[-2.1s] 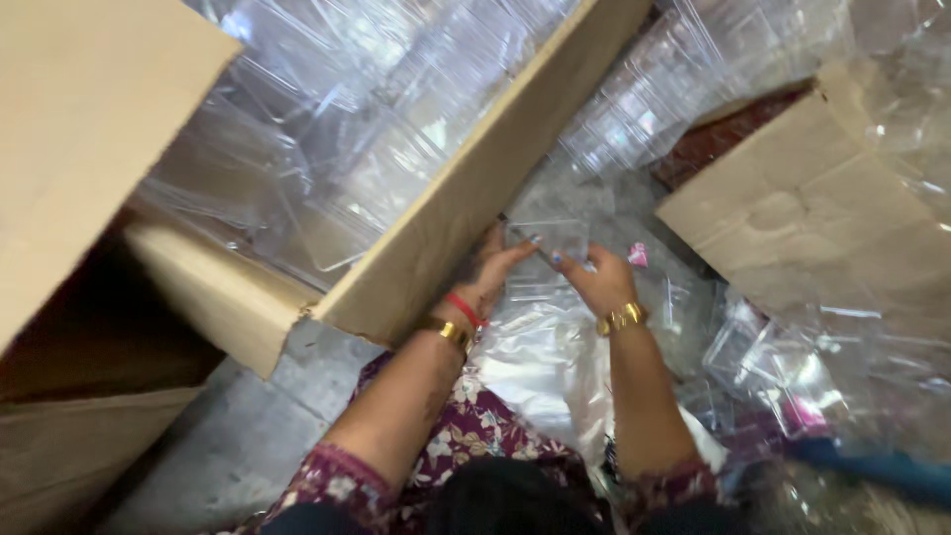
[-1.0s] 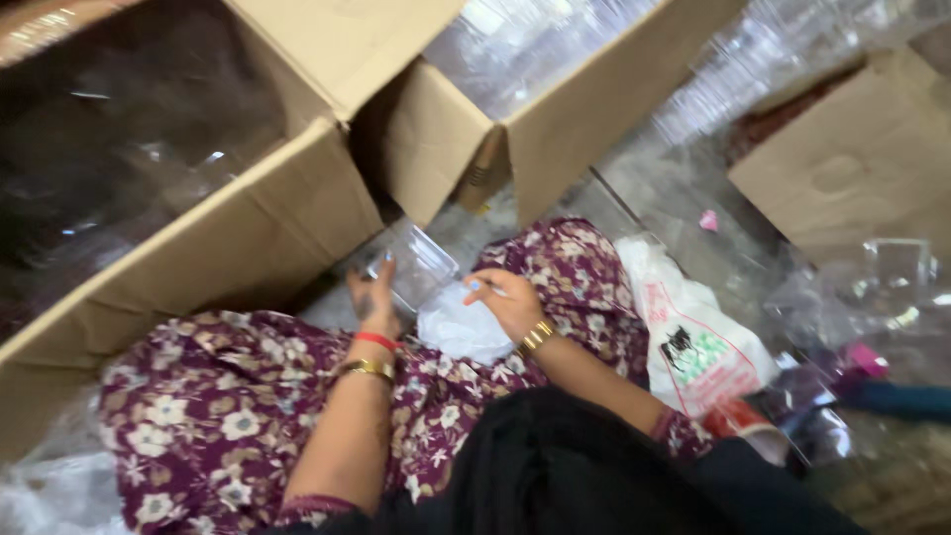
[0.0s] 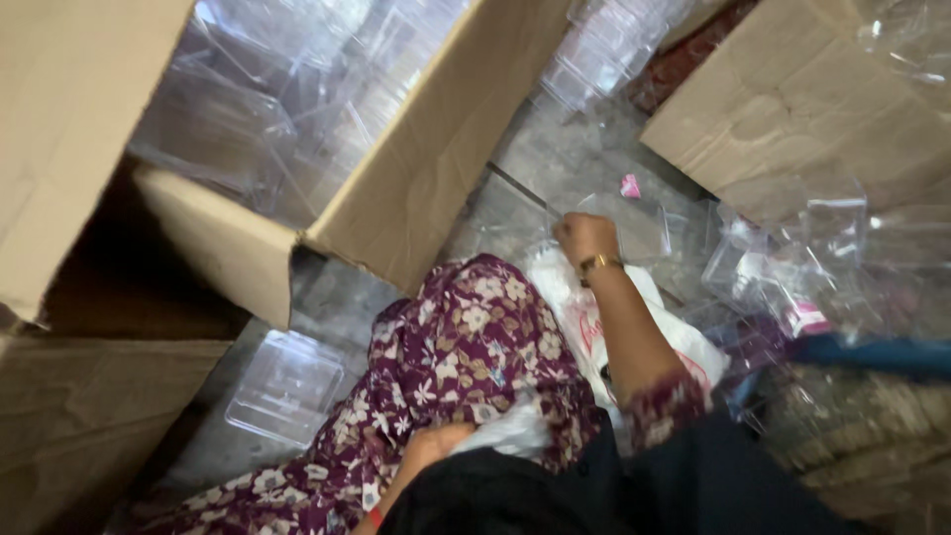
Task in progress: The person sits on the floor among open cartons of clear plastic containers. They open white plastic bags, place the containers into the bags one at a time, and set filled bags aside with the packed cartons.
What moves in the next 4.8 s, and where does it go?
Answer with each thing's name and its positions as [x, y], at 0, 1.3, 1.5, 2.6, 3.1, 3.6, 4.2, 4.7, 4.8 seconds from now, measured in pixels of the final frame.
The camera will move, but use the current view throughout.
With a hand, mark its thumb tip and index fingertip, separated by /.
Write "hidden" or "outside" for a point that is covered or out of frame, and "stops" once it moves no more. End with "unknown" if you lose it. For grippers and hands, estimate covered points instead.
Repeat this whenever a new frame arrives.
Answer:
bunch of white plastic bags: [508, 431] [270, 471] [303, 453] [313, 531] [317, 524] [321, 532] [242, 423] [228, 426] [208, 451]
clear plastic container: hidden [238, 502] [267, 482] outside outside outside [278, 384] [271, 380] [260, 389]
clear plastic lid: hidden [561, 227] [511, 396] outside outside outside [278, 389] [269, 387] [260, 401]
left hand: [480, 452]/[470, 435] [216, 470]/[278, 341] [252, 447]/[294, 340] outside/[331, 430] outside/[338, 433] outside/[334, 437] [246, 378]/[207, 376] [232, 394]/[196, 390] [194, 420]/[138, 418]
right hand: [551, 224]/[560, 218] [583, 227]/[597, 232] [558, 378]/[531, 343] outside/[402, 423] outside/[391, 454] outside/[393, 462] [302, 341]/[301, 308] [291, 344]/[311, 291] [295, 381]/[321, 296]

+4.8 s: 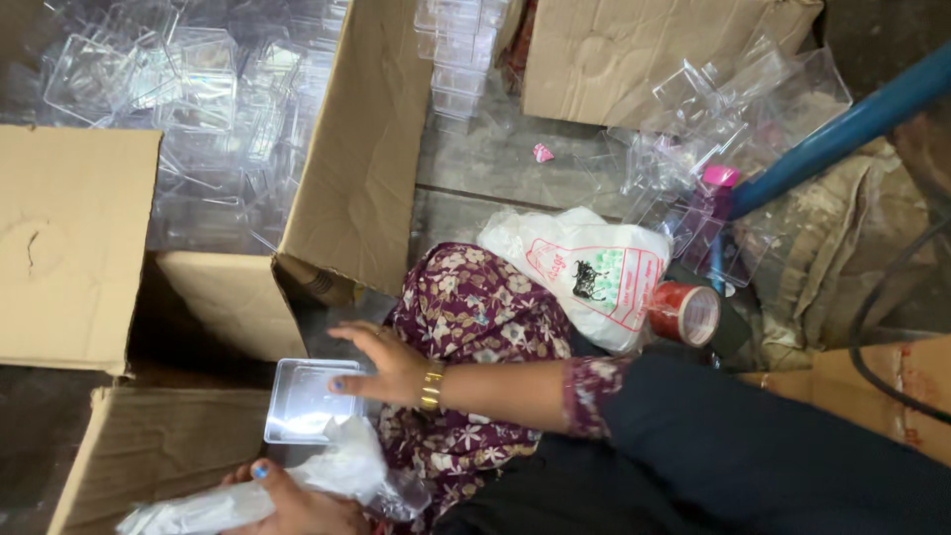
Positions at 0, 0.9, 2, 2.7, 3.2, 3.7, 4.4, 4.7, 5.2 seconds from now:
bunch of white plastic bags: [290, 487] [426, 407] [434, 401] [428, 412] [416, 359] [410, 369] [430, 335] [426, 322] [419, 382]
clear plastic container: [316, 401] [316, 401] [316, 401] [316, 401] [316, 401] [355, 387] [402, 370] outside outside
thin translucent plastic bag: hidden hidden [411, 402] [401, 412] [383, 370] [377, 366] [396, 370] outside outside
left hand: [269, 461]/[226, 481] [382, 395]/[373, 382] [366, 393]/[363, 386] [325, 405]/[333, 397] [311, 409]/[297, 420] [300, 378]/[292, 387] [329, 354]/[334, 342] outside outside
right hand: [333, 393]/[331, 329] [407, 364]/[396, 359] [401, 314]/[405, 313] [438, 310]/[447, 340] [353, 300]/[350, 285] [369, 312]/[350, 307] [350, 289]/[358, 284] [356, 247]/[369, 252] [352, 308]/[353, 323]

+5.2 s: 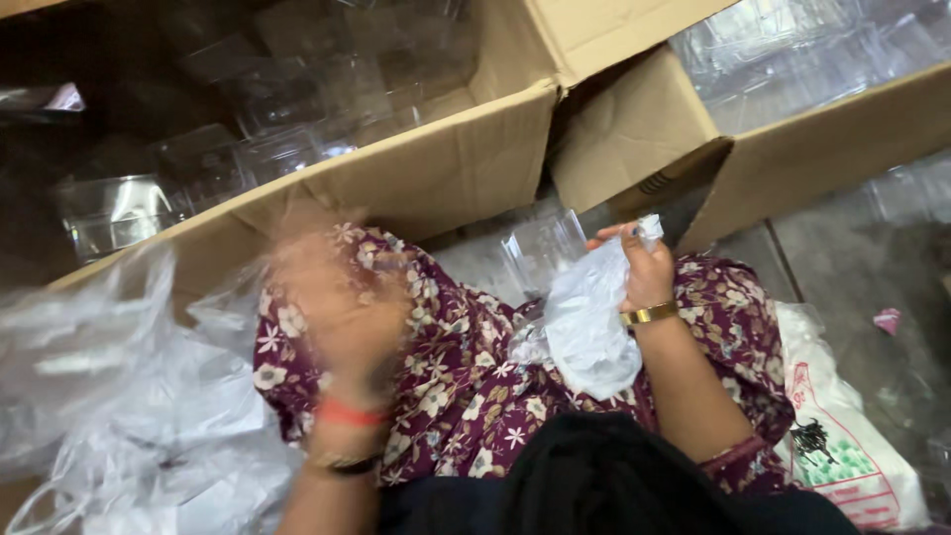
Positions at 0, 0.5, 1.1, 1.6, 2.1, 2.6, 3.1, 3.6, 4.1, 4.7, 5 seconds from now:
bunch of white plastic bags: [591, 320] [590, 314] [600, 318] [580, 296] [592, 277] [604, 280] [585, 315] [580, 320] [585, 312] [553, 283] [559, 282]
clear plastic container: [498, 265] [498, 265] [498, 265] [498, 265] [498, 265] [498, 265] [498, 265] hidden hidden [542, 261] [550, 265]
clear plastic container: [545, 248] [545, 248] [545, 248] [562, 253] [575, 258] [229, 321] [35, 420] hidden hidden hidden hidden
thin translucent plastic bag: hidden [575, 291] [573, 291] [566, 265] [583, 262] [214, 308] [25, 414] hidden hidden hidden hidden
thin translucent plastic bag: hidden hidden hidden hidden hidden hidden hidden [569, 293] [577, 278] [544, 269] [552, 270]
left hand: [387, 262]/[354, 225] [553, 248]/[553, 256] [481, 208]/[493, 226] [520, 222]/[516, 209] [527, 224]/[520, 210] [128, 324]/[161, 302] [233, 284]/[124, 303] [550, 240]/[546, 242] [550, 228]/[548, 241] [492, 224]/[492, 224] [508, 230]/[512, 239]
right hand: [632, 227]/[609, 234] [613, 230]/[600, 233] [617, 259]/[607, 243] [595, 223]/[586, 202] [573, 231]/[569, 232] [607, 202]/[612, 215] [613, 214]/[594, 228] [588, 241]/[581, 240] [611, 221]/[584, 226] [567, 214]/[577, 210] [564, 221]/[557, 211]

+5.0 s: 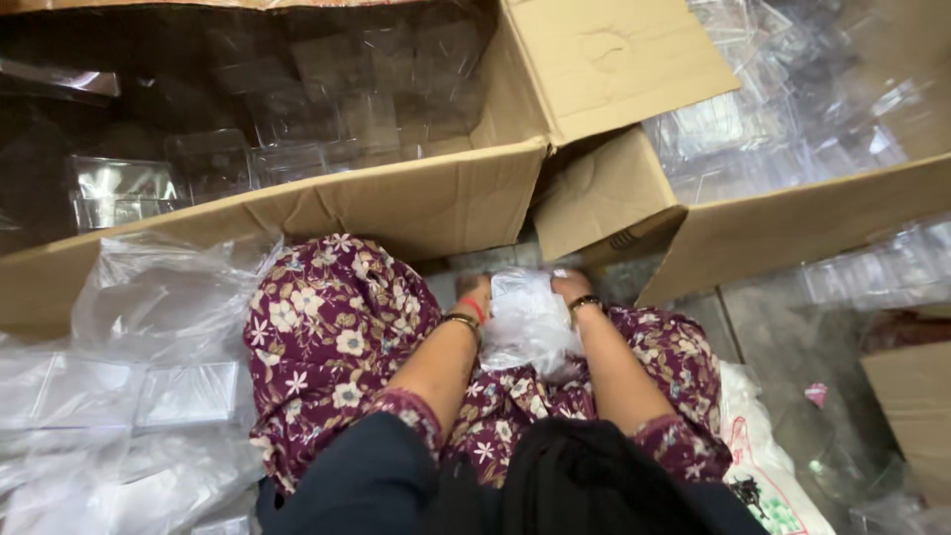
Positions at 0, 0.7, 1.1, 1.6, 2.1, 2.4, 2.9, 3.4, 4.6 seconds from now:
bunch of white plastic bags: [529, 322] [616, 361] [580, 363] [575, 350] [574, 349] [561, 378] [541, 388] [525, 387] [536, 354]
clear plastic container: [523, 305] [588, 351] [348, 258] outside outside outside hidden hidden hidden
thin translucent plastic bag: [525, 309] [587, 347] [324, 234] outside outside outside hidden hidden hidden
left hand: [487, 269]/[490, 278] [572, 288]/[568, 304] [302, 259]/[338, 247] outside outside/[13, 473] [98, 408]/[42, 398] [542, 379]/[558, 347] [534, 375]/[528, 346] [534, 350]/[536, 341]
right hand: [540, 265]/[535, 256] [599, 332]/[602, 321] [588, 322]/[596, 311] [589, 321]/[602, 314] [587, 323]/[593, 313] [580, 334]/[585, 322] [560, 314]/[550, 317] [519, 313]/[519, 332] outside

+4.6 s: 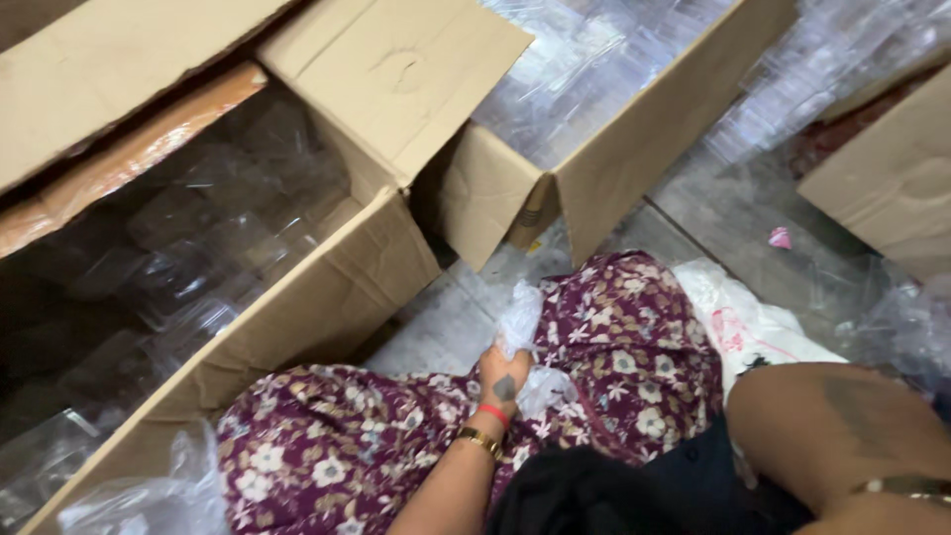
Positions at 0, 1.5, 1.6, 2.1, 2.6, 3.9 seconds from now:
bunch of white plastic bags: [528, 349] [794, 107] [797, 111] [731, 247] [804, 136] [542, 316]
stack of clear plastic containers: hidden [881, 25] [889, 26] [846, 57] [863, 50] [534, 260]
left hand: [523, 347]/[521, 337] [787, 70]/[774, 54] [794, 74]/[787, 55] [725, 221]/[735, 215] [763, 158]/[742, 102] [528, 331]/[538, 293]
right hand: outside outside/[895, 51] outside/[903, 56] outside outside unknown

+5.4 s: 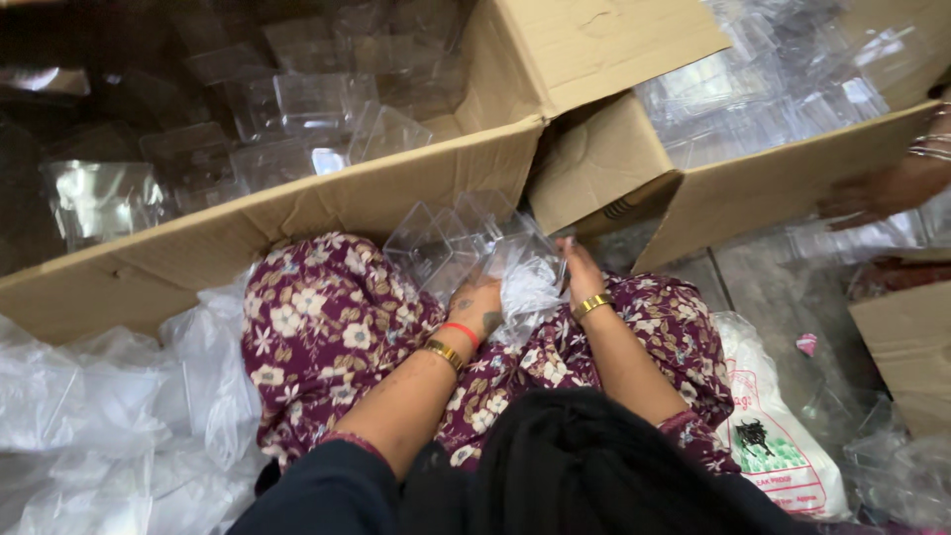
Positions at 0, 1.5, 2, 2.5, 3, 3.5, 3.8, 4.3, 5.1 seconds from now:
bunch of white plastic bags: [523, 294] [526, 287] [511, 284] [528, 341] [472, 299] [484, 305] [485, 265] [376, 196] [459, 239]
stack of clear plastic containers: [475, 250] [488, 259] [483, 261] [497, 268] [521, 272] [520, 267] [545, 278] [532, 278] [532, 278]
left hand: [506, 298]/[508, 285] [502, 290]/[473, 254] [514, 269]/[498, 246] [512, 324]/[498, 301] [443, 278]/[440, 232] [487, 263]/[480, 250] [480, 234]/[479, 221] [367, 190]/[351, 185] [445, 236]/[433, 221]
right hand: [566, 232]/[553, 231] [559, 240]/[568, 231] [537, 259]/[537, 237] [587, 265]/[558, 266] [549, 257]/[542, 235] [547, 266]/[533, 250] [585, 242]/[568, 245] [590, 227]/[587, 219] [618, 206]/[627, 194]

